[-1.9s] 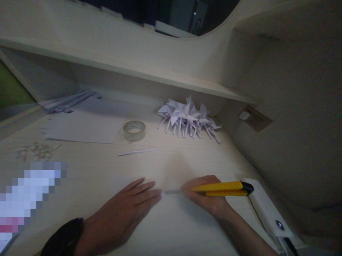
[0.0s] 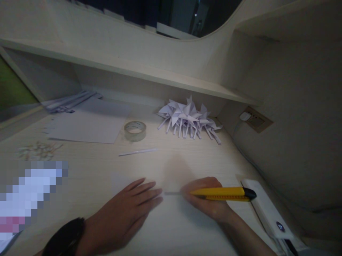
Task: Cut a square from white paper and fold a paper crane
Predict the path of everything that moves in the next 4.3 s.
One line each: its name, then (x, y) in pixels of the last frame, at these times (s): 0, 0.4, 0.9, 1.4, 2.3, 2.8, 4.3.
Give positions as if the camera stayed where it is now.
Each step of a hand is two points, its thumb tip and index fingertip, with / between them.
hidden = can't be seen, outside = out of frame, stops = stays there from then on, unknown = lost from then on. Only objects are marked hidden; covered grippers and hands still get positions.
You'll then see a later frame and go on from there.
folded white paper triangle: (124, 183) (124, 183) (124, 183) (124, 184) (123, 185) (122, 184) (119, 190)
left hand: (146, 212)/(166, 200) (146, 212)/(166, 201) (145, 213)/(165, 200) (148, 215)/(168, 201) (148, 216)/(167, 201) (148, 216)/(167, 200) (151, 217)/(168, 199)

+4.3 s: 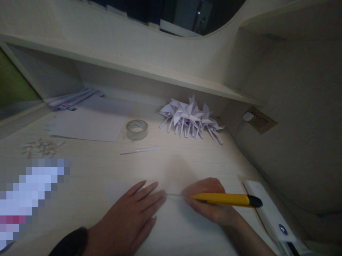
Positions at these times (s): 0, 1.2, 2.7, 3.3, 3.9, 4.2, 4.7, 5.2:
yellow utility knife: (222, 198) (222, 198) (225, 185) (223, 187) (217, 195) (218, 197) stops
folded white paper triangle: (120, 189) (120, 190) (143, 199) (143, 177) (144, 174) stops
left hand: (152, 217)/(169, 199) (150, 218)/(168, 201) (131, 201)/(139, 194) (151, 209)/(162, 198) (153, 202)/(166, 194) (152, 204)/(164, 193) stops
right hand: (191, 200)/(186, 202) (190, 200)/(186, 201) (191, 179)/(191, 177) (190, 184)/(188, 182) (184, 189)/(182, 190) (183, 192)/(181, 193) stops

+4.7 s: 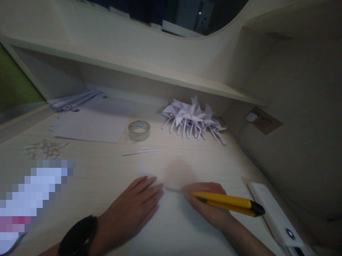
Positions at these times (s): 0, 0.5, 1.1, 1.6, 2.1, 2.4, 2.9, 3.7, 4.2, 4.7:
yellow utility knife: (223, 201) (224, 201) (224, 201) (223, 205) (225, 209) (225, 210) (225, 212) stops
left hand: (157, 206)/(167, 195) (157, 207)/(167, 194) (157, 206)/(167, 193) (157, 205)/(166, 193) (157, 206)/(168, 196) (156, 206)/(167, 196) (157, 208)/(169, 196) (155, 210)/(168, 195) (155, 213)/(169, 196) (155, 213)/(169, 195)
right hand: (187, 195)/(185, 194) (186, 195)/(185, 195) (187, 195)/(185, 194) (188, 197)/(184, 200) stops

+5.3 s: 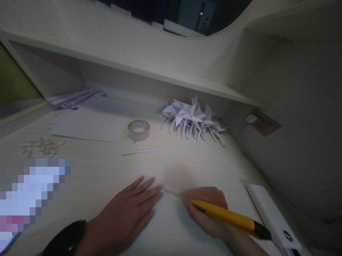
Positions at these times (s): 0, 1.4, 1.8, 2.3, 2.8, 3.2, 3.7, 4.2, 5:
yellow utility knife: (224, 215) (225, 215) (224, 215) (224, 211) (225, 199) (223, 211) (225, 225) (225, 226) (225, 229)
folded white paper triangle: (143, 176) (143, 177) (143, 177) (143, 177) (152, 187) stops
left hand: (153, 213)/(168, 196) (155, 215)/(169, 196) (155, 215)/(169, 194) (156, 216)/(168, 195) (142, 213)/(158, 210) (144, 219)/(162, 211) (139, 215)/(160, 207) stops
right hand: (188, 201)/(183, 204) (189, 200)/(183, 202) (188, 201)/(183, 204) (187, 199)/(183, 201) (190, 195)/(187, 194) (185, 206)/(182, 206) (182, 211)/(178, 216) (182, 214)/(179, 217) (183, 214)/(177, 218)

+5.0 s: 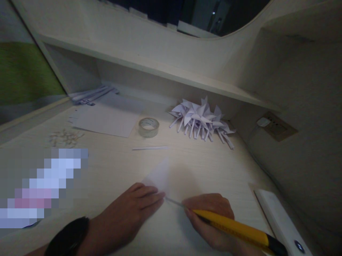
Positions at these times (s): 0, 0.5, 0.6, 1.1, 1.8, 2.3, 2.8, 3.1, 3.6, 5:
left hand: (146, 208)/(168, 202) (145, 214)/(169, 203) (146, 214)/(169, 203) (149, 217)/(170, 203) (149, 216)/(168, 203) (149, 218)/(169, 203) (149, 220)/(168, 204) (151, 219)/(169, 202) (150, 218)/(170, 203) (148, 218)/(167, 200)
right hand: (191, 209)/(185, 212) (191, 210)/(184, 214) (191, 211)/(185, 214) (189, 211)/(184, 213) (190, 215)/(183, 210) stops

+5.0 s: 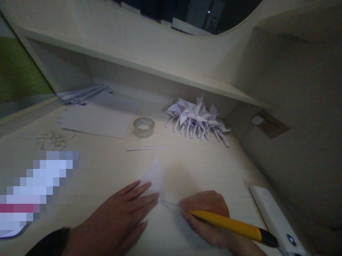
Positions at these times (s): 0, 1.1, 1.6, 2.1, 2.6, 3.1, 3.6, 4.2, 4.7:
yellow utility knife: (228, 224) (228, 225) (227, 224) (285, 190) (194, 149) (194, 152) (194, 154) (196, 157) (203, 164)
folded white paper triangle: (152, 180) (151, 181) (151, 182) (153, 185) (149, 189) (135, 189) (120, 190) (133, 204) (136, 191)
left hand: (143, 221)/(163, 202) (144, 222)/(163, 201) (144, 222)/(162, 201) (145, 217)/(158, 196) (154, 238)/(169, 214) unknown
right hand: (186, 215)/(179, 215) (185, 216)/(177, 213) (185, 214)/(180, 214) (239, 171)/(231, 172) (193, 152)/(201, 150) (190, 153)/(194, 152) (191, 154)/(193, 150) (193, 158)/(193, 150) (169, 176)/(163, 172)

